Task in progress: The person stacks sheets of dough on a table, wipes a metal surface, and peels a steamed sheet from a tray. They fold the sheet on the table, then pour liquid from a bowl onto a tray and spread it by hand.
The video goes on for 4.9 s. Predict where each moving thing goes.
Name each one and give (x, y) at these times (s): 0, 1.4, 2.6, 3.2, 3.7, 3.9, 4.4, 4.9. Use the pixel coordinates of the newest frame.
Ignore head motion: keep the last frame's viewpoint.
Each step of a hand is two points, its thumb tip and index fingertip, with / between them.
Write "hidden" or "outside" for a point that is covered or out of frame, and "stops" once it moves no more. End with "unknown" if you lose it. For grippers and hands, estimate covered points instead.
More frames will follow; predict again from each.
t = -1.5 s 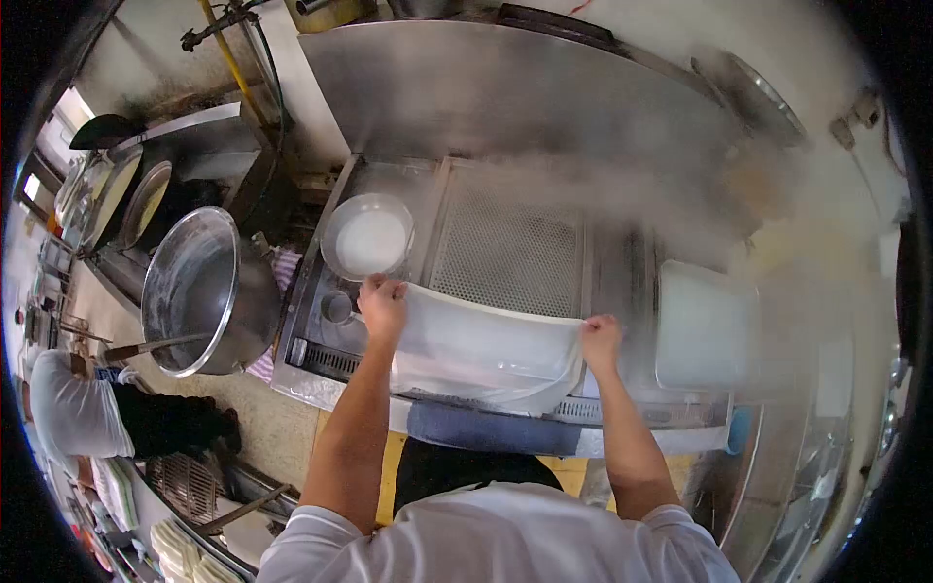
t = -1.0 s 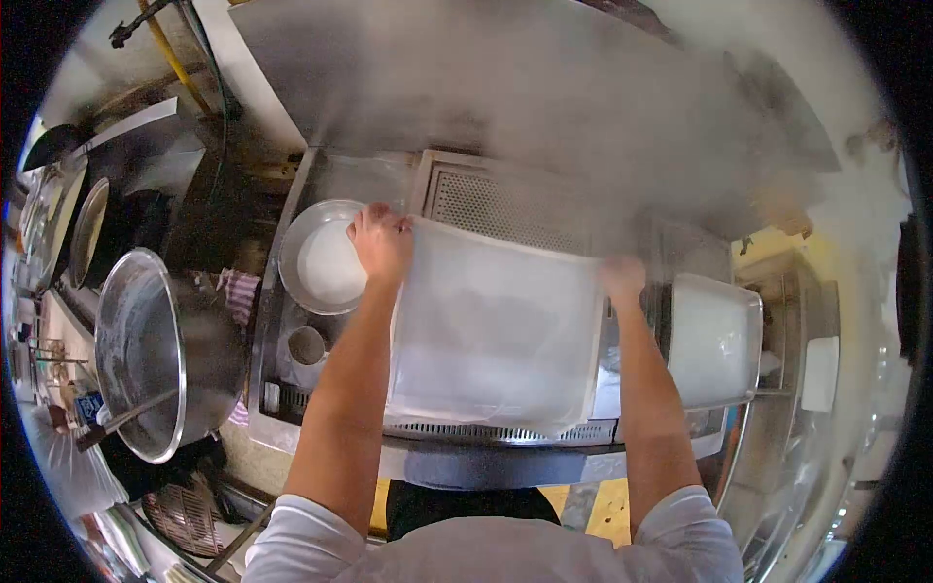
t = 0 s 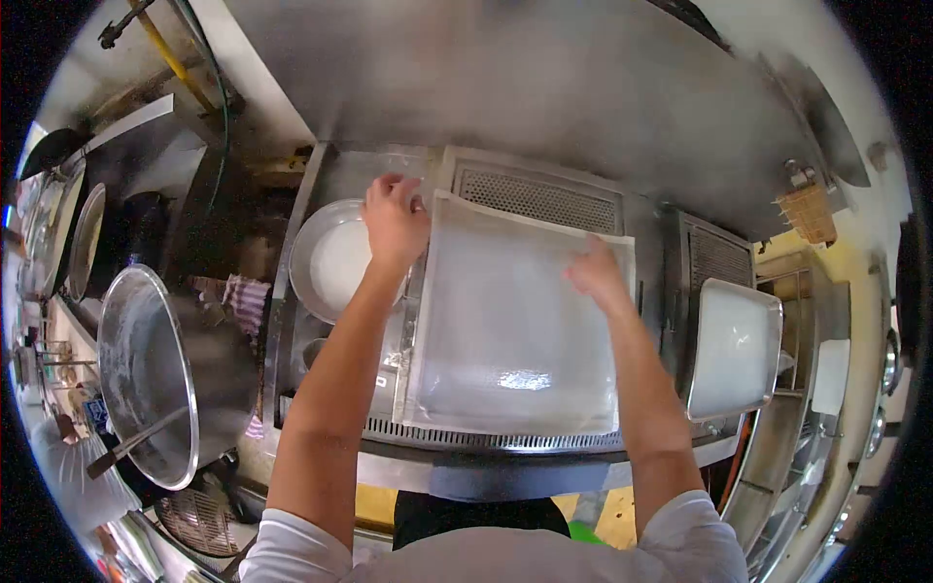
left hand: (418, 202)/(416, 182) (432, 426)/(437, 407) (432, 465)/(430, 452) (380, 499)/(375, 487) (438, 505)/(433, 492) (412, 500)/(404, 487) (302, 466)/(300, 451) (280, 452)/(279, 436)
right hand: (569, 257)/(583, 234) (593, 426)/(594, 423) (605, 407)/(635, 375) (492, 397)/(497, 395) (576, 431)/(573, 424) (491, 459)/(486, 446) (361, 307)/(360, 296) (354, 289)/(352, 276)

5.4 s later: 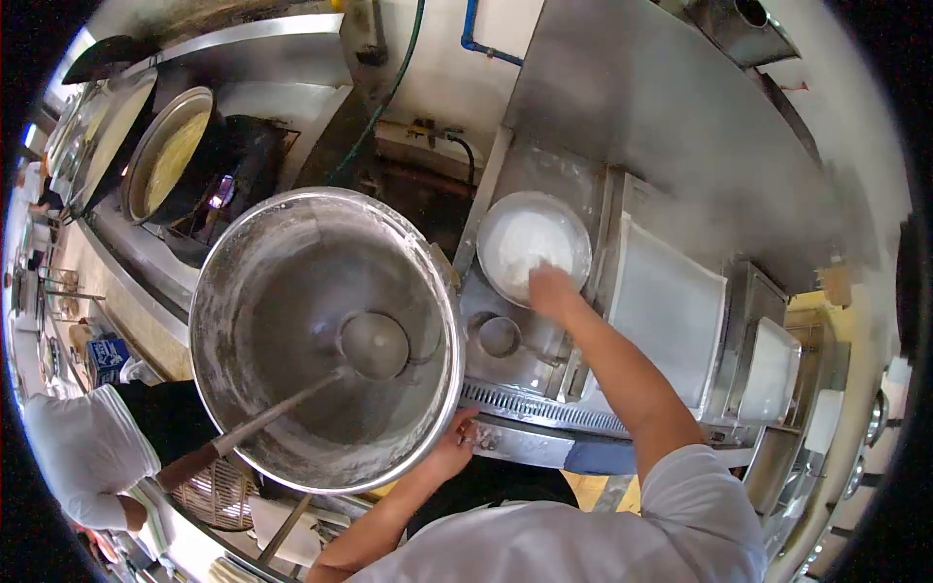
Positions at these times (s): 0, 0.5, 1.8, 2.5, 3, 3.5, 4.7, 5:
left hand: (476, 425)/(473, 415) (474, 431)/(474, 417) (470, 426)/(467, 414) (465, 427)/(462, 415) (467, 426)/(465, 414) (463, 431)/(461, 418) (454, 436)/(453, 423) (463, 438)/(463, 424)
right hand: (536, 290)/(530, 277) (547, 275)/(543, 264) (544, 291)/(547, 285) (521, 291)/(503, 267) (529, 275)/(527, 252) (524, 283)/(519, 265) (532, 252)/(524, 230) (533, 288)/(529, 272)

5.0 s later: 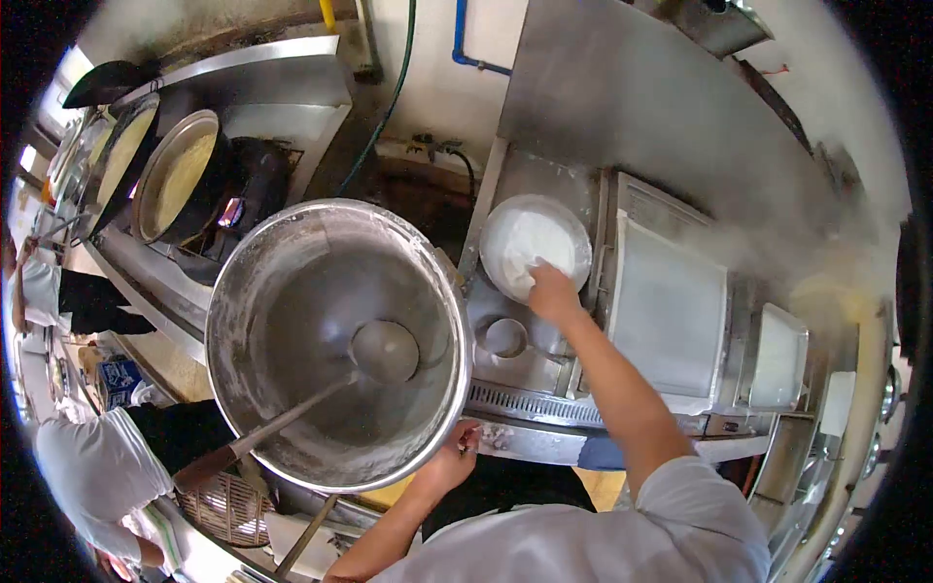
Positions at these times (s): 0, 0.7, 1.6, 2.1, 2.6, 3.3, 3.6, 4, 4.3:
shallow round metal bowl: (535, 249) (536, 250) (618, 311) (716, 368) (720, 350) (719, 363) (722, 358) (730, 323) (727, 300)
left hand: (475, 436)/(475, 423) (483, 437)/(484, 426) (525, 459)/(525, 447) (595, 480)/(593, 470) (598, 473)/(596, 463) (575, 462)/(575, 453) (558, 454)/(560, 444) (562, 445)/(563, 435) (594, 435)/(594, 425)
right hand: (536, 288)/(531, 273) (539, 291)/(539, 288) (648, 369)/(640, 358) (729, 412)/(723, 405) (730, 389)/(724, 392) (728, 400)/(726, 399) (729, 396)/(727, 395) (734, 362)/(734, 365) (735, 340)/(736, 346)

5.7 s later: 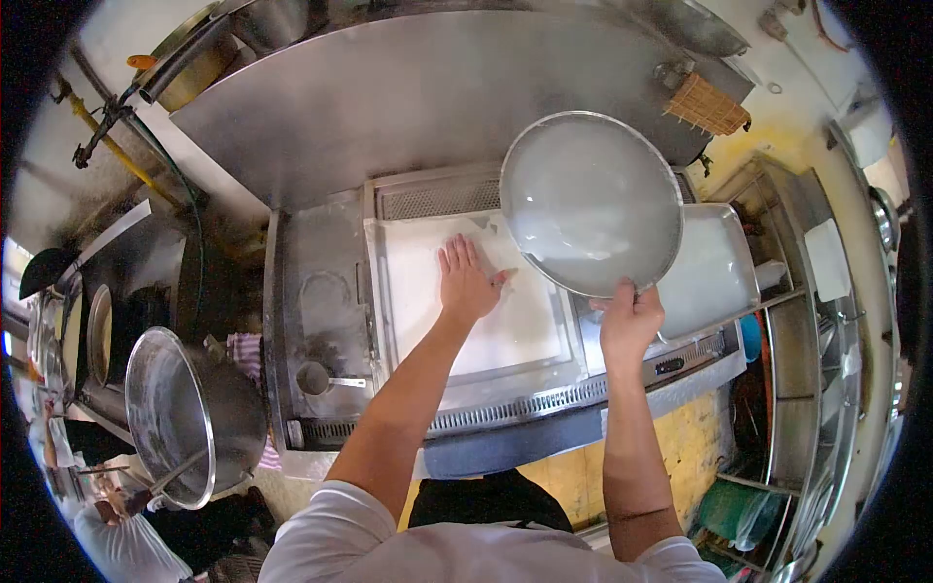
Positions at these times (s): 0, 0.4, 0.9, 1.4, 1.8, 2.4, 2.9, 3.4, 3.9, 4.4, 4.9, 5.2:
shallow round metal bowl: (590, 204) (595, 205) (576, 167) (526, 189) (492, 225) (493, 259) (436, 252) (307, 318) (317, 307) stops
left hand: (505, 271)/(464, 239) (503, 257)/(465, 230) (457, 282)/(443, 261) (407, 307)/(406, 296) (410, 339)/(409, 327) (345, 401)/(345, 391) (320, 444)/(318, 435) (332, 495)/(326, 486) (369, 535)/(362, 527) (401, 510)/(393, 500) (391, 540)/(383, 530) outside
right hand: (628, 280)/(621, 272) (630, 280)/(623, 272) (627, 249)/(622, 243) (609, 266)/(611, 258) (577, 285)/(590, 247) (559, 320)/(566, 288) (483, 328)/(495, 318) (312, 340)/(316, 331) (357, 422)/(353, 421) (660, 301)/(665, 303) (651, 303)/(659, 302) (398, 514)/(363, 494)

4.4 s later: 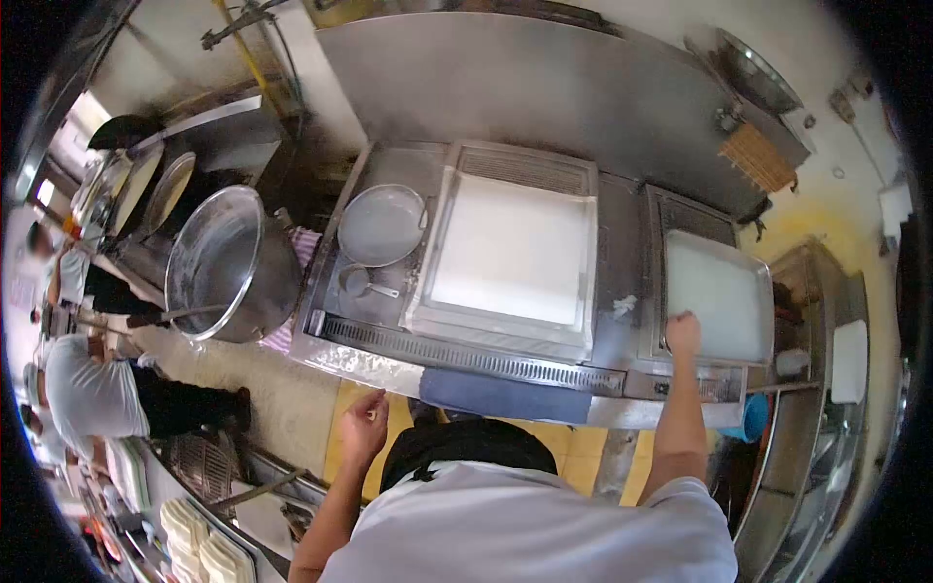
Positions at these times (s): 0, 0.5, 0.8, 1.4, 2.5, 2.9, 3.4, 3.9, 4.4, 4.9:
steel steamer lid: hidden outside outside outside (272, 479) (539, 233) (510, 238) stops
crumpled off-white rag: hidden outside outside outside (260, 441) (559, 189) (527, 196) (515, 195) stops
left hand: (384, 402)/(380, 393) (359, 433)/(356, 423) (319, 503)/(313, 495) outside (409, 550)/(402, 541) (416, 473)/(409, 462) (360, 386)/(359, 378) (359, 370)/(359, 363) (364, 368)/(365, 362) (362, 399)/(360, 391)
right hand: (675, 316)/(679, 320) (665, 308)/(672, 311) (379, 404)/(358, 372) outside (282, 485)/(286, 465) (564, 202)/(590, 189) (523, 193)/(548, 182) (511, 189)/(534, 180) (511, 195)/(535, 183) (515, 205)/(537, 189)

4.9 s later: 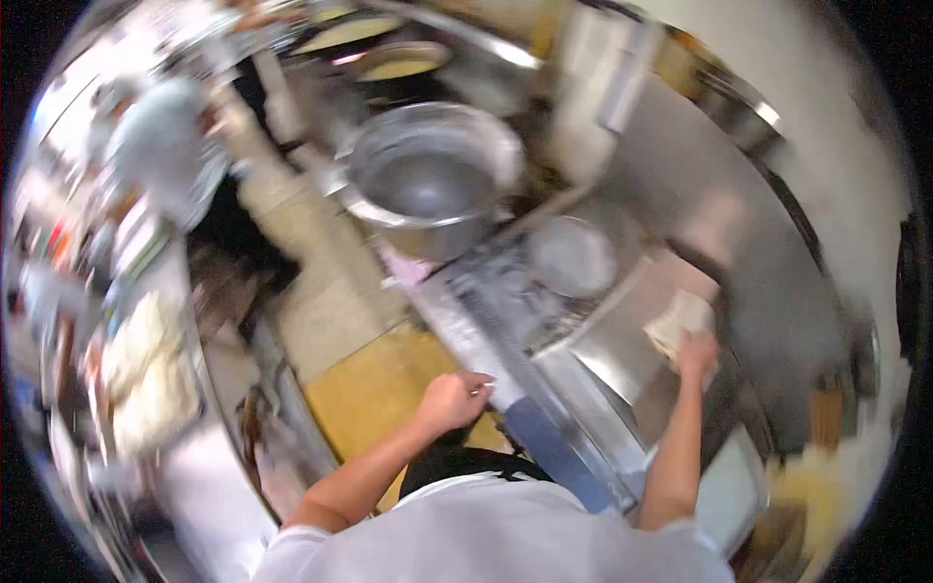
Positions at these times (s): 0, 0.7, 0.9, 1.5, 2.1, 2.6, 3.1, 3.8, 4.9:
white steaming cloth: outside outside outside outside (358, 560) (465, 551) (578, 574) (778, 494) (717, 490)
left hand: (490, 391)/(488, 382) (399, 563)/(395, 556) outside outside outside outside outside (813, 494)/(824, 483) (696, 502)/(702, 497)
right hand: (683, 332)/(702, 332) (442, 508)/(430, 492) (405, 548)/(391, 536) outside (381, 566)/(382, 567) (536, 572)/(533, 572) outside (787, 553)/(787, 550) (708, 527)/(710, 518)

